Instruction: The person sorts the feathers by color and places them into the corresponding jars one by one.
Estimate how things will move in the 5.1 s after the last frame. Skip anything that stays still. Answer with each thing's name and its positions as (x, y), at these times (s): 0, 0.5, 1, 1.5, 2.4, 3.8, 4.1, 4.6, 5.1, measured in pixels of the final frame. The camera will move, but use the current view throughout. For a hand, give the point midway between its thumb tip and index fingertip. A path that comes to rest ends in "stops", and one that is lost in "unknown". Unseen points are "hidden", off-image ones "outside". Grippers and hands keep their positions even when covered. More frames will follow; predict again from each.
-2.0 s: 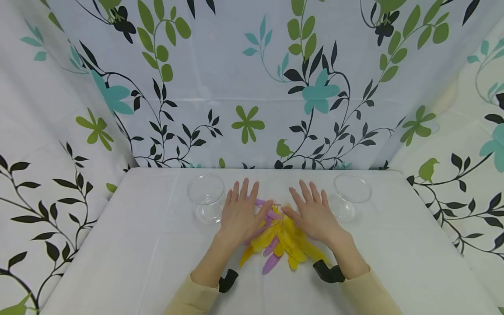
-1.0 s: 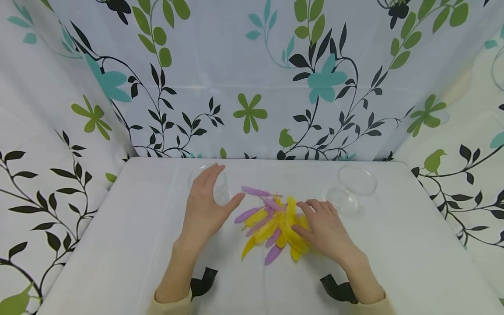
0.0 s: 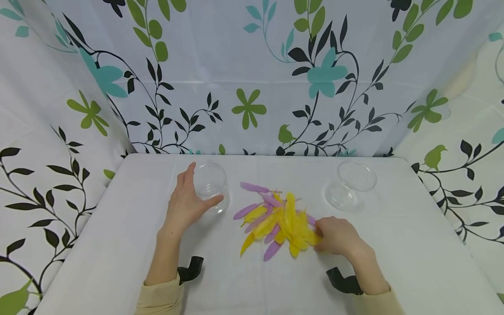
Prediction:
clear plastic jar: (211, 186) (215, 191) stops
yellow feather: (306, 233) (312, 232) (317, 219) (305, 211) (235, 188) (230, 193) (225, 197) (226, 202) (227, 201)
left hand: (204, 180) (207, 184) (210, 187) stops
right hand: (311, 244) (318, 240) (321, 230) (308, 216) (242, 192) (223, 187) (228, 185) (263, 188) (301, 199)

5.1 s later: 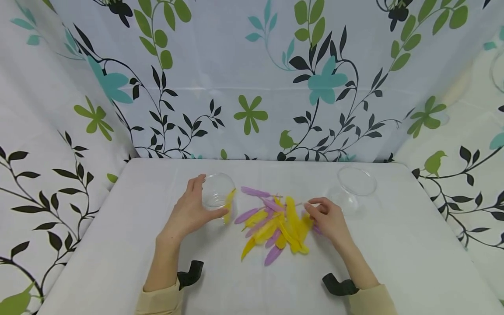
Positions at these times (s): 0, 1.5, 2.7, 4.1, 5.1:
yellow feather: (304, 228) (309, 222) (310, 217) (245, 178) (222, 199)
right hand: (302, 203) (313, 204) (321, 194) (262, 162) (227, 185)

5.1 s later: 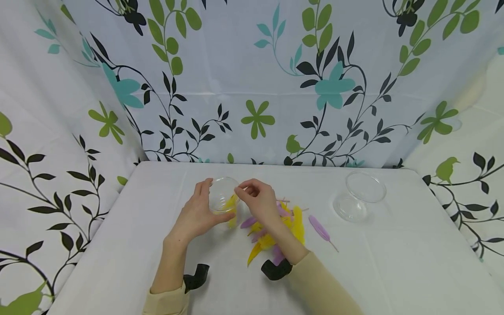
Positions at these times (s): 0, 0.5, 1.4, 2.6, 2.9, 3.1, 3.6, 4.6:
yellow feather: (298, 225) (298, 225) (298, 225) (298, 229) (301, 228) (304, 225) (311, 213) (262, 177)
right hand: (233, 188) (254, 189) (297, 203) (293, 220) (296, 217) (301, 213) (313, 200) (269, 172)

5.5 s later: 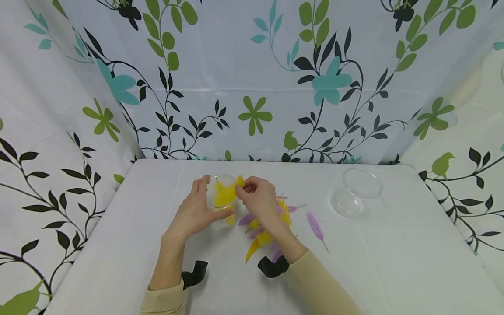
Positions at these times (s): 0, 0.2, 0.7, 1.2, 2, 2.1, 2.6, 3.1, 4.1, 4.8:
yellow feather: (291, 249) (291, 249) (291, 249) (291, 249) (291, 249) (291, 249) (289, 247) (283, 225) (243, 189) (229, 196)
right hand: (234, 188) (233, 191) (253, 194) (278, 206) (291, 241) (291, 244) (292, 257) (290, 237) (252, 202) (230, 200)

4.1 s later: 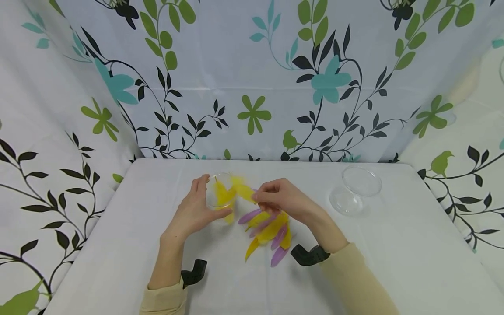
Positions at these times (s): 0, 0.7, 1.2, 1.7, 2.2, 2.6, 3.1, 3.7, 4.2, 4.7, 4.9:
yellow feather: (242, 188) (229, 196) (226, 196) hidden hidden hidden hidden hidden hidden hidden hidden
yellow feather: (271, 230) (271, 230) (271, 230) (271, 230) (271, 230) (271, 229) (278, 220) (276, 200) (262, 180) (235, 184) (229, 189)
right hand: (251, 201) (230, 199) (260, 188) (285, 204) (279, 219) (278, 218) (287, 208) (287, 192) (273, 174) (244, 174) (236, 179)

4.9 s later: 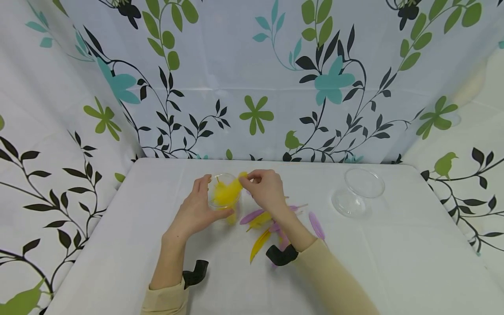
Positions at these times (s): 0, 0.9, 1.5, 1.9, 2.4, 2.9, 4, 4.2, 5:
yellow feather: (289, 236) (289, 236) (289, 236) (289, 236) (289, 232) (293, 211) (256, 179) (238, 184) (228, 195)
right hand: (238, 180) (252, 191) (288, 209) (287, 207) (281, 204) (290, 190) (273, 161) (254, 166) (239, 185)

